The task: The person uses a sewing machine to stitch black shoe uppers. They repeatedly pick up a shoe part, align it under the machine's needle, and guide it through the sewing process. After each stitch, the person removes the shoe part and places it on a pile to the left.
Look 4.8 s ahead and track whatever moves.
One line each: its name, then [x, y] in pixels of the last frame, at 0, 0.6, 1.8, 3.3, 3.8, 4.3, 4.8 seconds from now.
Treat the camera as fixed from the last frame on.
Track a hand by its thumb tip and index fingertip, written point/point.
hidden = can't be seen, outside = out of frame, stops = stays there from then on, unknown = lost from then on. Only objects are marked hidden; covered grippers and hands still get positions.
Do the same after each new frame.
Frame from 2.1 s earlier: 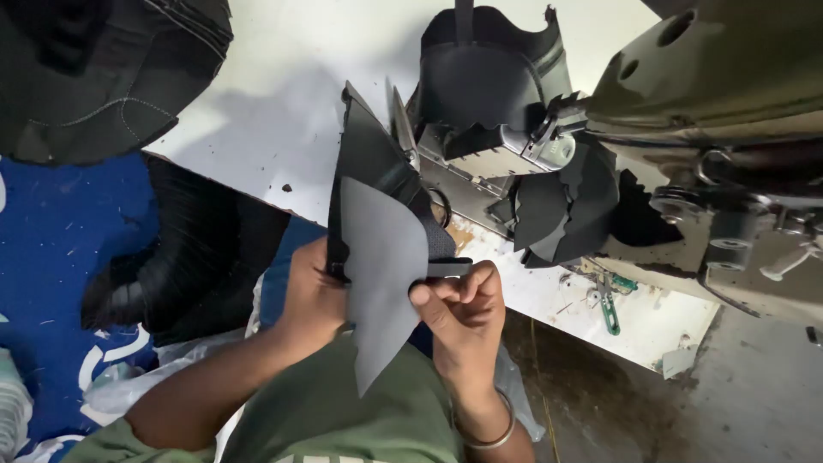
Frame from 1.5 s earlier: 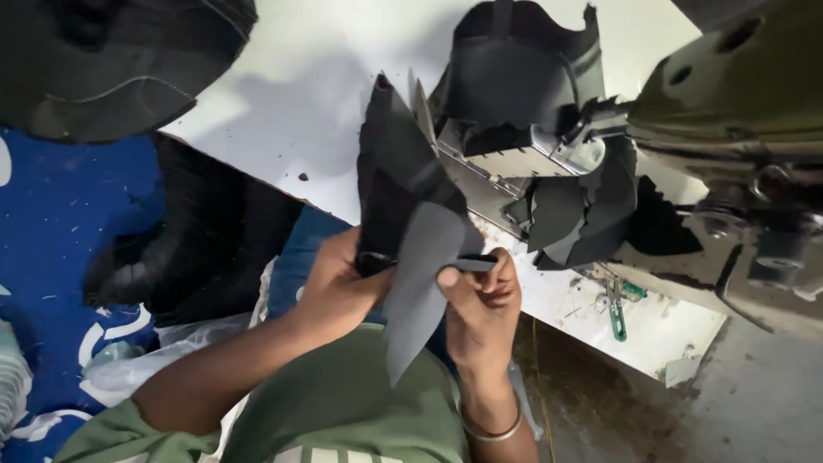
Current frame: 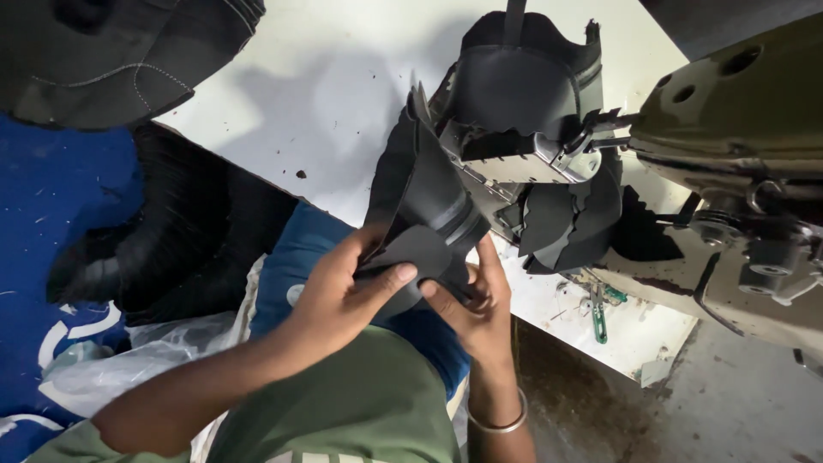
black shoe upper: [418, 199] [420, 199] outside outside outside [698, 115] [718, 107]
curved leather heel piece: [414, 261] [412, 245] [468, 301] [493, 202] [510, 178] [512, 157] [528, 160]
left hand: [407, 272]/[399, 232] [417, 284]/[423, 235] [465, 338]/[508, 266] [503, 233]/[556, 182] [518, 201]/[560, 173] [539, 186]/[546, 169] [558, 187]/[560, 152]
right hand: [426, 287]/[471, 221] [417, 293]/[468, 225] [573, 322]/[556, 295] [581, 256]/[576, 217] [574, 232]/[581, 191] [565, 216]/[576, 197] [565, 186]/[566, 167]

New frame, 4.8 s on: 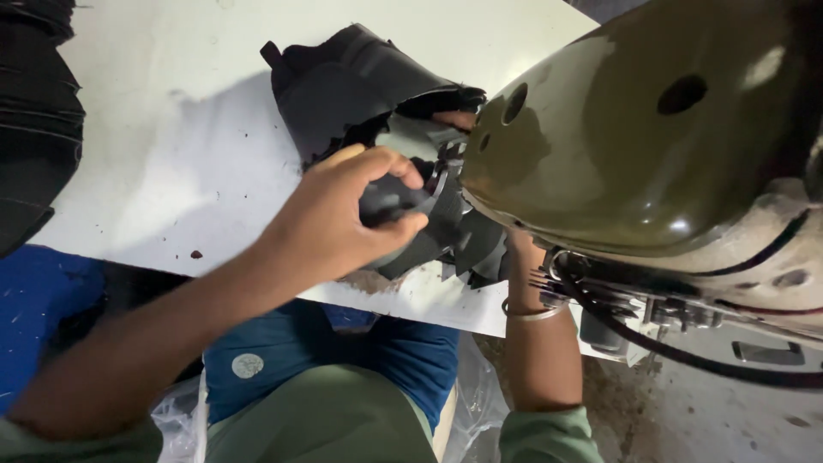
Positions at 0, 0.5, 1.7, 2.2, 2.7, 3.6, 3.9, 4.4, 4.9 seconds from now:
black shoe upper: [354, 87] [354, 87] [354, 87] [354, 87] [354, 87] [25, 143] outside outside outside
black shoe upper: [411, 199] [414, 189] [415, 163] [421, 115] [398, 96] [370, 91] stops
curved leather heel piece: [388, 195] [397, 183] [399, 140] [411, 110] [363, 105] stops
large metal scissors: [332, 279] [332, 279] [332, 279] [332, 279] [332, 279] [262, 252] [283, 268] [254, 246] [267, 183]
left hand: [418, 225]/[410, 183] [426, 215]/[409, 157] [421, 171]/[421, 92] [428, 129]/[405, 67] [365, 173]/[362, 124] [199, 201]/[163, 180] [161, 242]/[111, 191] outside [57, 216]/[24, 204]
right hand: [479, 182]/[474, 160] [432, 151]/[430, 113] [462, 215]/[489, 204] [509, 185]/[532, 160] [547, 165]/[532, 135] [323, 279]/[327, 276] [329, 274]/[330, 268] [313, 270]/[336, 250] [319, 306]/[327, 292]

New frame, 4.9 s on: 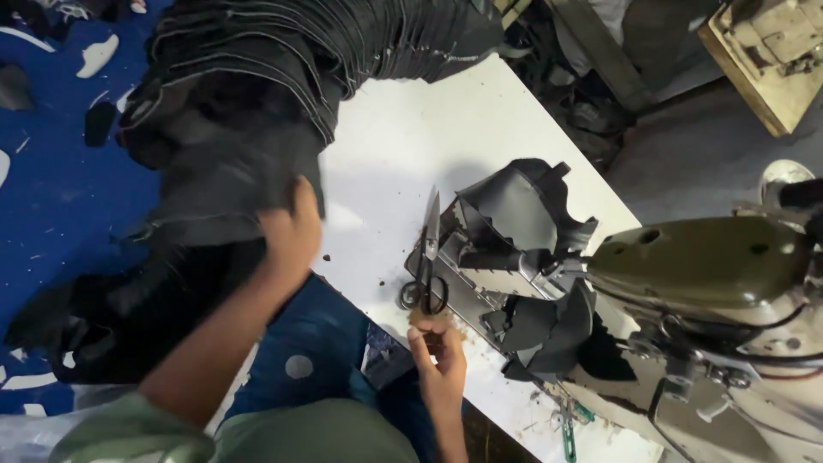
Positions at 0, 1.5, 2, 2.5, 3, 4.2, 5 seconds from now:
black shoe upper: [231, 186] [462, 295] [449, 298] [444, 302] [441, 301] [448, 283] [444, 287]
curved leather heel piece: hidden hidden hidden hidden hidden [553, 344] [485, 364]
left hand: [306, 184]/[294, 167] [433, 368]/[437, 342] [451, 372]/[453, 354] [451, 375]/[458, 349] [447, 376]/[453, 354] [438, 352]/[443, 331] [441, 350]/[437, 336]
right hand: [413, 332]/[421, 326] [536, 361]/[524, 371] [466, 377]/[478, 369] [476, 374]/[497, 368] [474, 376]/[473, 369] [550, 342]/[587, 356] [494, 387]/[508, 375]

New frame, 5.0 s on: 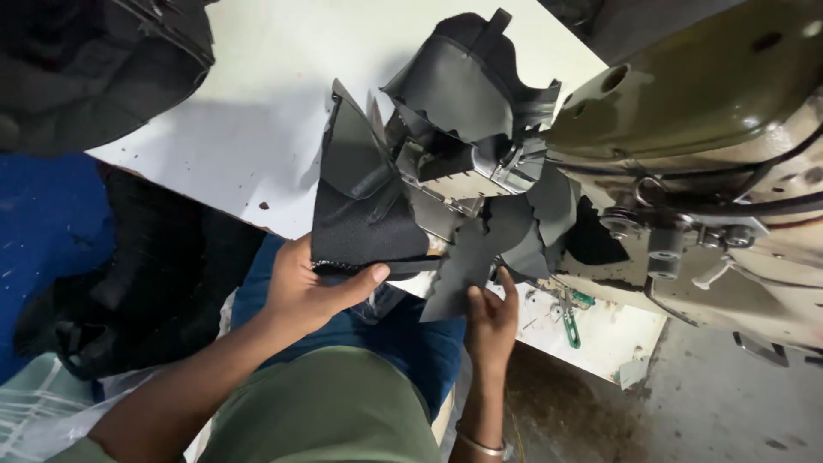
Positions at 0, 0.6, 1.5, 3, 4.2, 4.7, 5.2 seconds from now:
black shoe upper: [363, 199] [370, 191] [353, 184] [356, 211] [474, 206] [460, 191] [460, 184]
curved leather heel piece: [463, 268] [362, 295] [380, 275] [364, 258] [447, 208] [447, 183] [456, 164]
left hand: [379, 271]/[372, 258] [369, 296]/[364, 271] [345, 279]/[352, 283] [366, 296]/[370, 266] [452, 243]/[503, 185] [453, 205]/[499, 164] [460, 183]/[489, 170]
right hand: [477, 289]/[490, 272] [404, 303]/[432, 301] [407, 285]/[447, 298] [372, 303]/[407, 243] [526, 235]/[518, 223] [521, 232]/[513, 200] [527, 227]/[523, 184]

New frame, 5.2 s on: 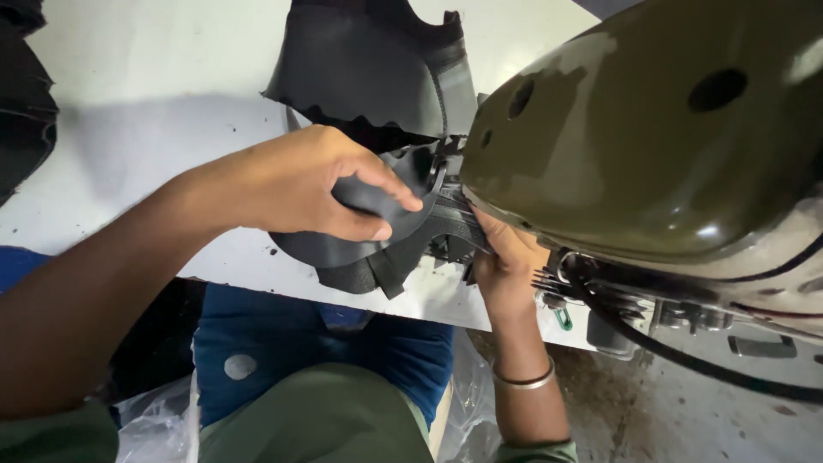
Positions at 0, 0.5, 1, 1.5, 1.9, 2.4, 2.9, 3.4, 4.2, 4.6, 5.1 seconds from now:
black shoe upper: [366, 67] [366, 67] [366, 67] [366, 67] [366, 67] [366, 67] [366, 67] [366, 67] [105, 79] [72, 166] [269, 297]
black shoe upper: [386, 225] [394, 199] [410, 178] [415, 164] [407, 167] [420, 125] [408, 90] [387, 84] stops
curved leather heel piece: [373, 206] [375, 191] [394, 178] [402, 150] [397, 140] [397, 111] [395, 89] [377, 96] stops
large metal scissors: [277, 160] [277, 160] [277, 160] [277, 160] hidden hidden hidden [330, 218] [315, 225] [316, 215] [340, 227]
left hand: [377, 237]/[415, 207] [408, 215]/[395, 193] [431, 212]/[411, 156] [413, 204]/[440, 138] [415, 180]/[431, 113] [425, 152]/[415, 84] [423, 108]/[389, 46] [221, 105]/[131, 54] [189, 164]/[142, 140] [142, 245]/[77, 214] [274, 455]/[267, 432]
right hand: [491, 241]/[474, 198] [465, 158]/[460, 114] [443, 140]/[438, 95] [443, 269]/[511, 225] [445, 237]/[459, 255] [479, 196]/[510, 164] [495, 134]/[544, 106] [355, 251]/[374, 231] [330, 286]/[330, 279] [336, 263]/[347, 252] [330, 309]/[323, 261]

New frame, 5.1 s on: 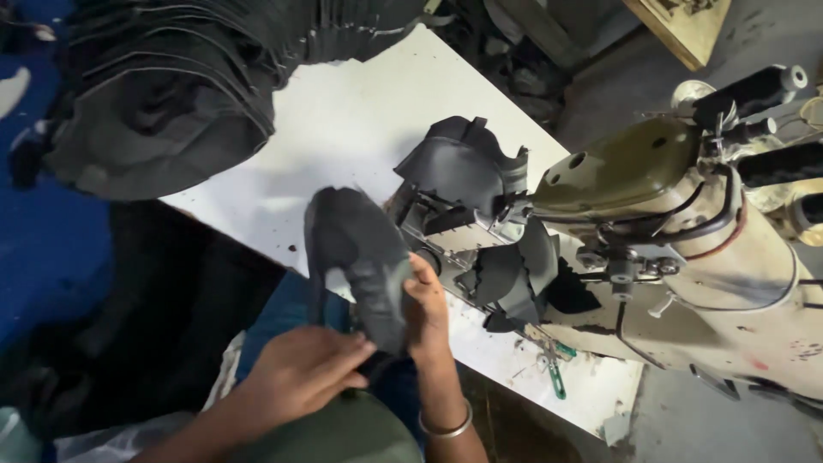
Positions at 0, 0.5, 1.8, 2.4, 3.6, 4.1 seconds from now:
black shoe upper: [360, 270] [392, 342] [447, 401] [436, 400] hidden [198, 119]
large metal scissors: [414, 242] [414, 242] [414, 242] [414, 242] [414, 242] [415, 220]
left hand: [350, 374]/[361, 342] [347, 361]/[350, 335] outside outside unknown
right hand: [406, 283]/[401, 256] [459, 363]/[456, 323] [488, 448]/[498, 448] [474, 432]/[490, 445] [452, 328]/[457, 321] [416, 257]/[430, 248]

